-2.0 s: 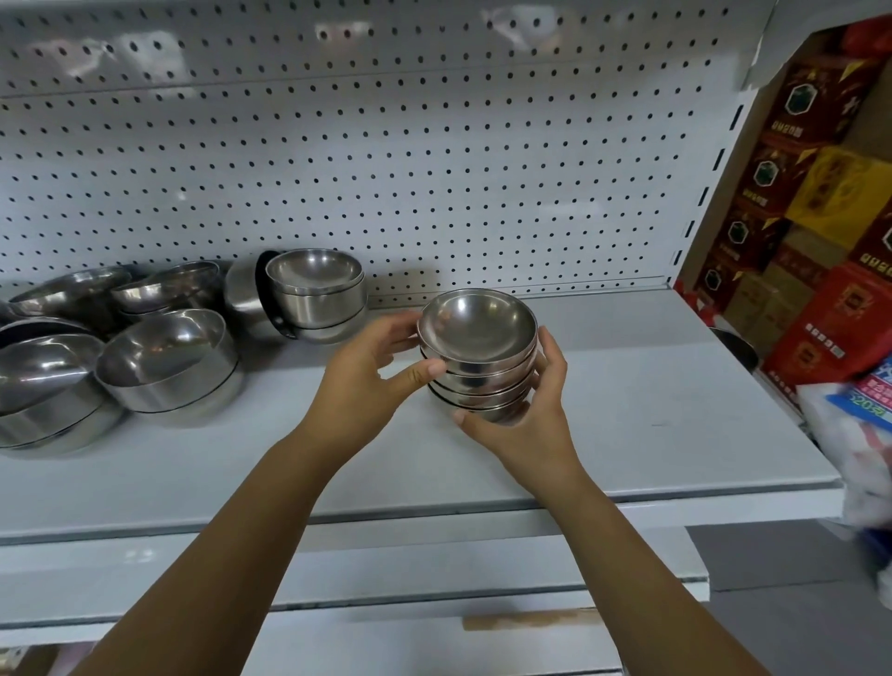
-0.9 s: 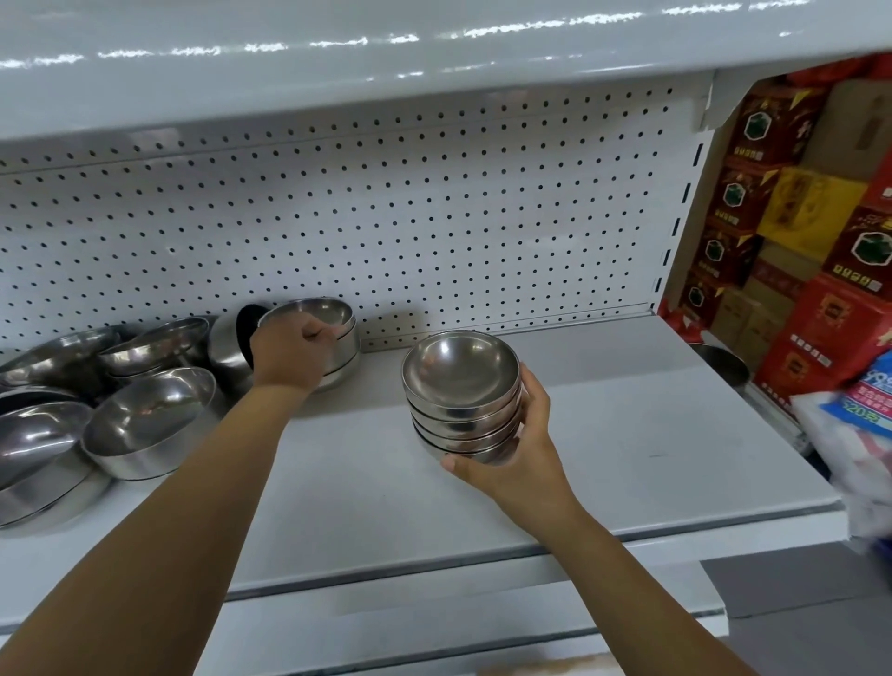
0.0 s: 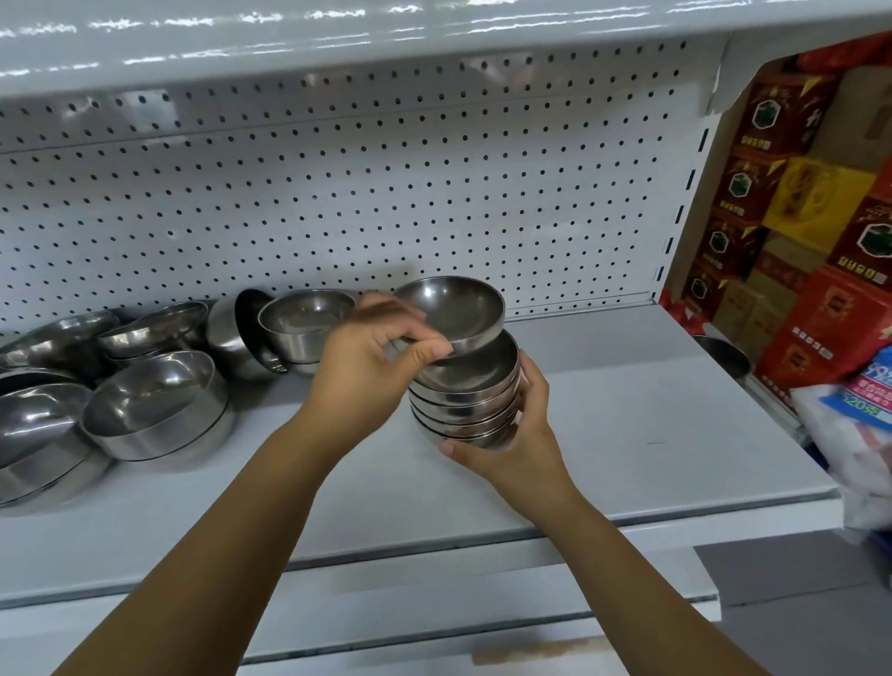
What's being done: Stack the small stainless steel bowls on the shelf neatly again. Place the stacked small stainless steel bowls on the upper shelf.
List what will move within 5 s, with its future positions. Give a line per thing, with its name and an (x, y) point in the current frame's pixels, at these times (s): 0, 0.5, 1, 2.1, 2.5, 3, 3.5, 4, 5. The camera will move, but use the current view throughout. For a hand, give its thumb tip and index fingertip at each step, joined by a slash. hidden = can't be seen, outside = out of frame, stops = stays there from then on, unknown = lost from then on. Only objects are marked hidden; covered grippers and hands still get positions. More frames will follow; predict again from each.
stack of small steel bowls: (467, 400) (474, 408) (470, 415) (523, 467) (770, 653) outside outside hidden outside
small steel bowl: (450, 314) (465, 342) (460, 343) (526, 376) (855, 560) hidden hidden hidden hidden
left hand: (442, 347)/(445, 347) (458, 379)/(457, 383) (477, 397)/(427, 308) (537, 454)/(532, 350) outside/(835, 482) outside unknown
right hand: (442, 452)/(504, 354) (444, 452)/(507, 356) (434, 456)/(509, 354) (484, 500)/(603, 425) (702, 672)/outside outside unknown

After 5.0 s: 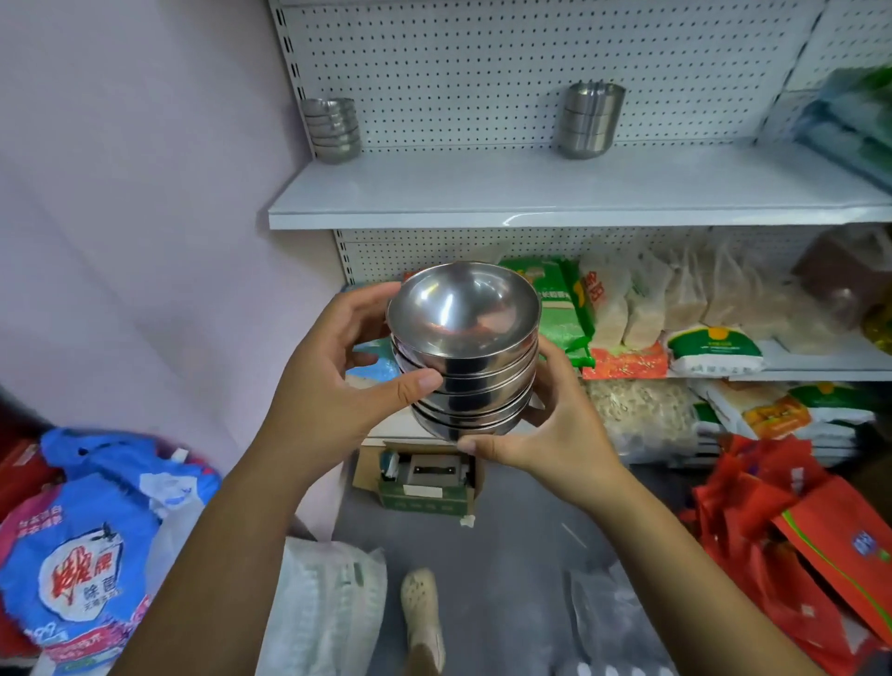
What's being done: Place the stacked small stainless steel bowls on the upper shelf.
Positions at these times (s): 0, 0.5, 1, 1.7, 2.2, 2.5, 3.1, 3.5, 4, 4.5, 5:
stack of small steel bowls: (468, 399) (415, 211) (413, 149) (400, 137) (393, 131) (390, 133) (389, 135) (389, 135) hidden hidden hidden
small steel bowl: (464, 315) (415, 147) (407, 103) (388, 107) (382, 101) (381, 102) (380, 104) (380, 104) hidden hidden hidden
left hand: (444, 380)/(404, 289) (392, 181)/(372, 122) (396, 126)/(372, 88) (382, 135)/(372, 110) (376, 141)/(370, 112) (377, 141)/(369, 107) (374, 175)/(351, 150) (328, 257)/(285, 242) (211, 622)/outside outside unknown
right hand: (460, 443)/(511, 329) (408, 247)/(448, 185) (408, 178)/(432, 128) (396, 157)/(400, 125) (385, 151)/(398, 122) (391, 158)/(401, 132) (404, 174)/(404, 150) (349, 220)/(330, 192) (212, 521)/(160, 510) outside unknown

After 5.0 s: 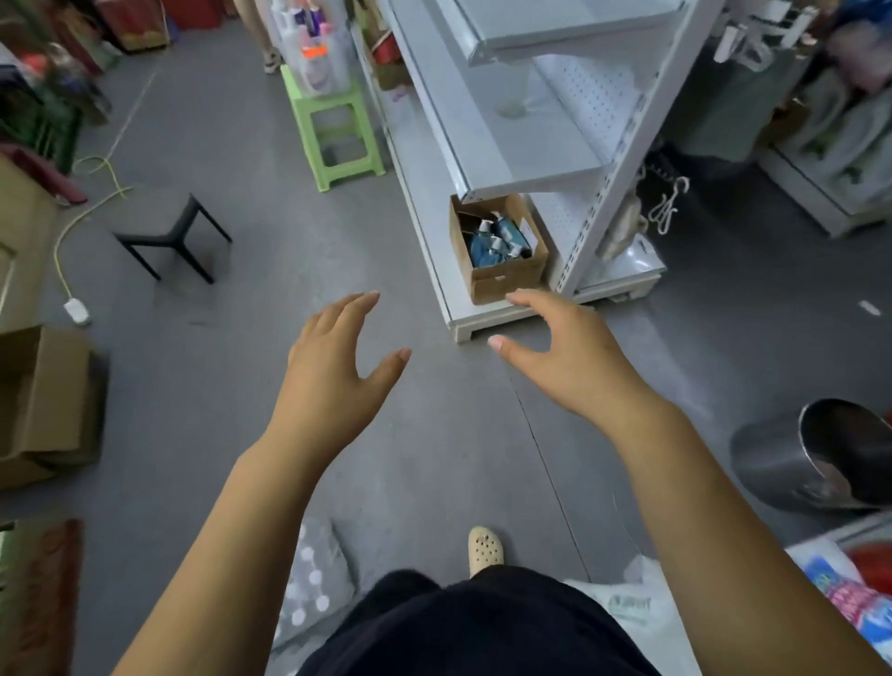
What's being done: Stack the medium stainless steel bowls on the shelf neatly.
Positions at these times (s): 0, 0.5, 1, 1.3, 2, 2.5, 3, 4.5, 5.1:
left hand: (405, 345)/(374, 289) (213, 218)/(177, 185) (166, 41)/(139, 8) outside outside outside outside outside outside
right hand: (494, 334)/(506, 287) (293, 181)/(300, 157) (237, 26)/outside outside outside outside outside outside outside

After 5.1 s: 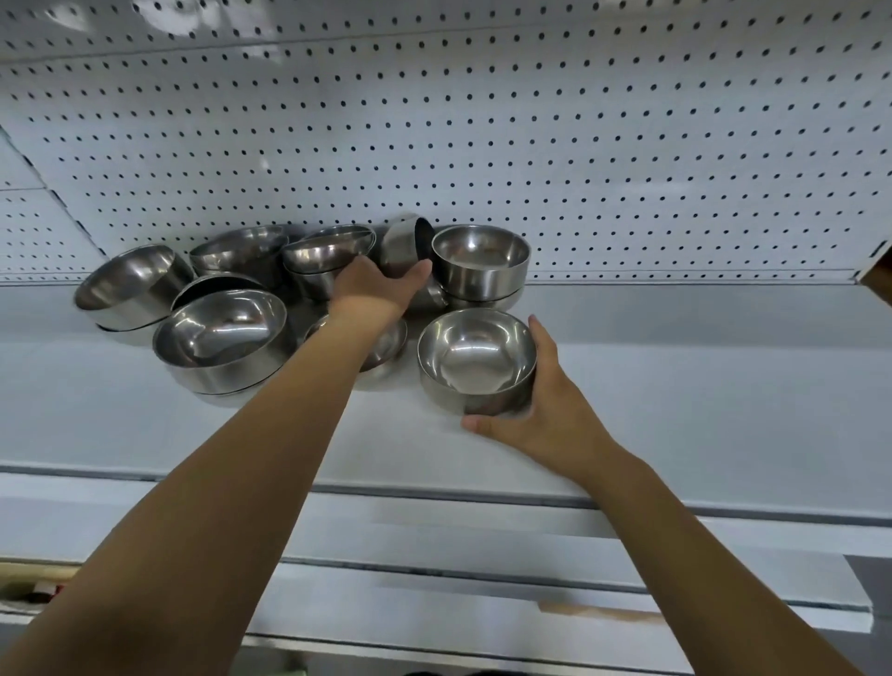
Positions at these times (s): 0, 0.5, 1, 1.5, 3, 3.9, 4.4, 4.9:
medium steel bowl: (477, 360) (475, 361) (475, 359) (478, 364) (507, 392) (541, 383) stops
medium steel bowl: (404, 247) (407, 250) (400, 227) (425, 271) (510, 331) (542, 328) (542, 327) (543, 354)
medium steel bowl: (479, 261) (479, 261) (479, 261) (479, 261) (479, 261) (479, 256) (483, 233) (548, 275)
left hand: (429, 261)/(396, 295) (438, 269)/(405, 295) (425, 239)/(391, 259) (391, 269)/(393, 290) (457, 308)/(465, 337) (473, 276)/(455, 262) (465, 252)/(455, 236) (518, 305)/(503, 282)
right hand: (464, 428)/(525, 314) (467, 427)/(524, 316) (471, 425)/(523, 316) (474, 430)/(528, 314) (502, 389)/(555, 311) (519, 385)/(594, 308) stops

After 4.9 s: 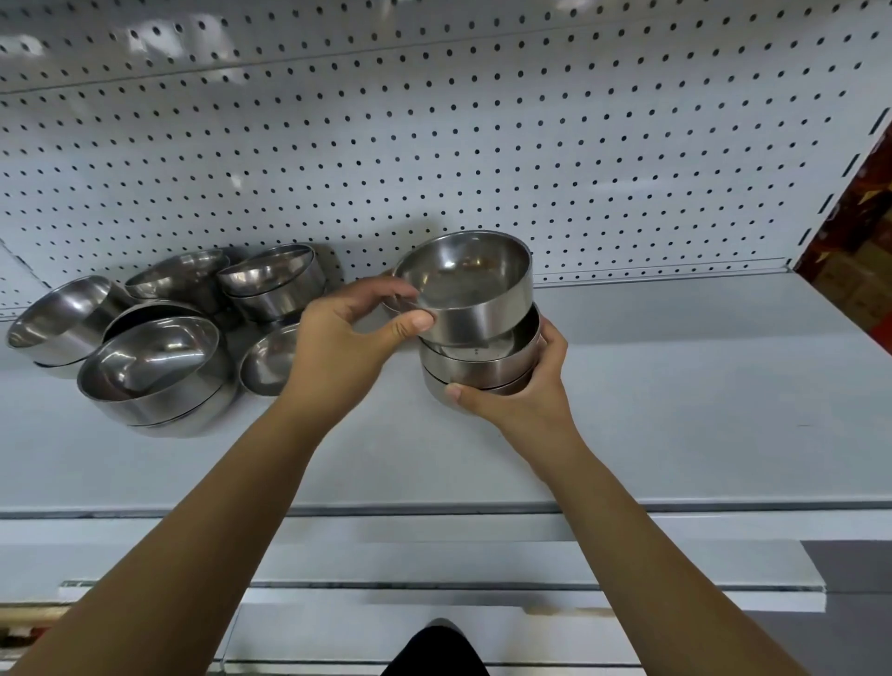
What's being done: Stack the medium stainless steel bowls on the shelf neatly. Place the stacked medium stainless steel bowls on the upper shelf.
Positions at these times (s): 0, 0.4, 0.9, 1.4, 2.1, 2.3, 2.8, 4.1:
medium steel bowl: (478, 394) (478, 395) (465, 395) (429, 403) (569, 532) outside hidden hidden
medium steel bowl: (481, 361) (479, 364) (468, 368) (436, 377) (595, 503) outside hidden hidden
medium steel bowl: (464, 286) (481, 304) (459, 305) (413, 307) (634, 422) outside hidden hidden
left hand: (429, 319)/(416, 297) (444, 334)/(438, 303) (440, 337)/(427, 286) (401, 338)/(397, 285) (574, 445)/(606, 341) (839, 613)/(882, 461) unknown
right hand: (448, 397)/(518, 313) (449, 395)/(521, 315) (437, 403)/(514, 317) (405, 413)/(493, 329) (559, 533)/(773, 479) outside unknown

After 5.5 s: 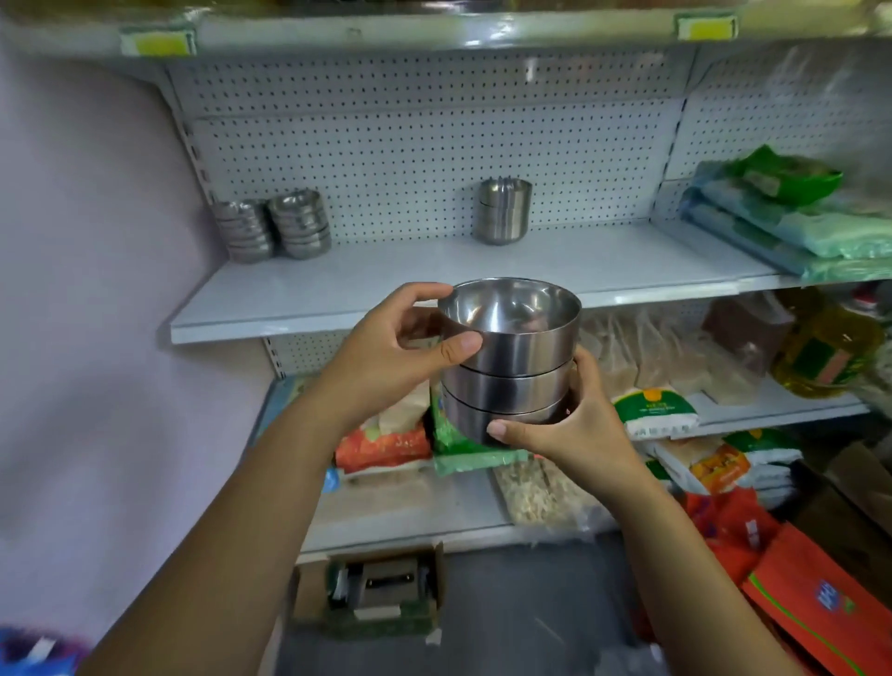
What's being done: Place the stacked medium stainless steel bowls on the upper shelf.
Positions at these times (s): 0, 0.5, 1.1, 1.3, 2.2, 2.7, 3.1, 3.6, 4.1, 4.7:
medium steel bowl: (502, 421) (520, 306) (571, 240) (574, 240) (559, 225) (556, 225) (555, 226) (555, 226) hidden hidden
medium steel bowl: (506, 389) (524, 285) (573, 226) (575, 226) (563, 213) (558, 213) (557, 211) (557, 211) hidden hidden
medium steel bowl: (509, 325) (532, 241) (576, 196) (577, 198) (566, 188) (560, 188) (558, 190) (558, 190) hidden hidden
left hand: (482, 335)/(458, 288) (493, 244)/(493, 224) (556, 201)/(555, 197) (560, 204)/(561, 201) (556, 187)/(555, 188) (547, 193)/(548, 187) (523, 211)/(515, 195) (441, 288)/(417, 277) (312, 474)/(263, 466) outside
right hand: (489, 432)/(543, 340) (497, 307)/(558, 260) (551, 242)/(597, 208) (555, 242)/(595, 208) (546, 228)/(576, 205) (540, 226)/(585, 204) (548, 237)/(572, 216) (470, 274)/(467, 247) (348, 420)/(329, 391) outside

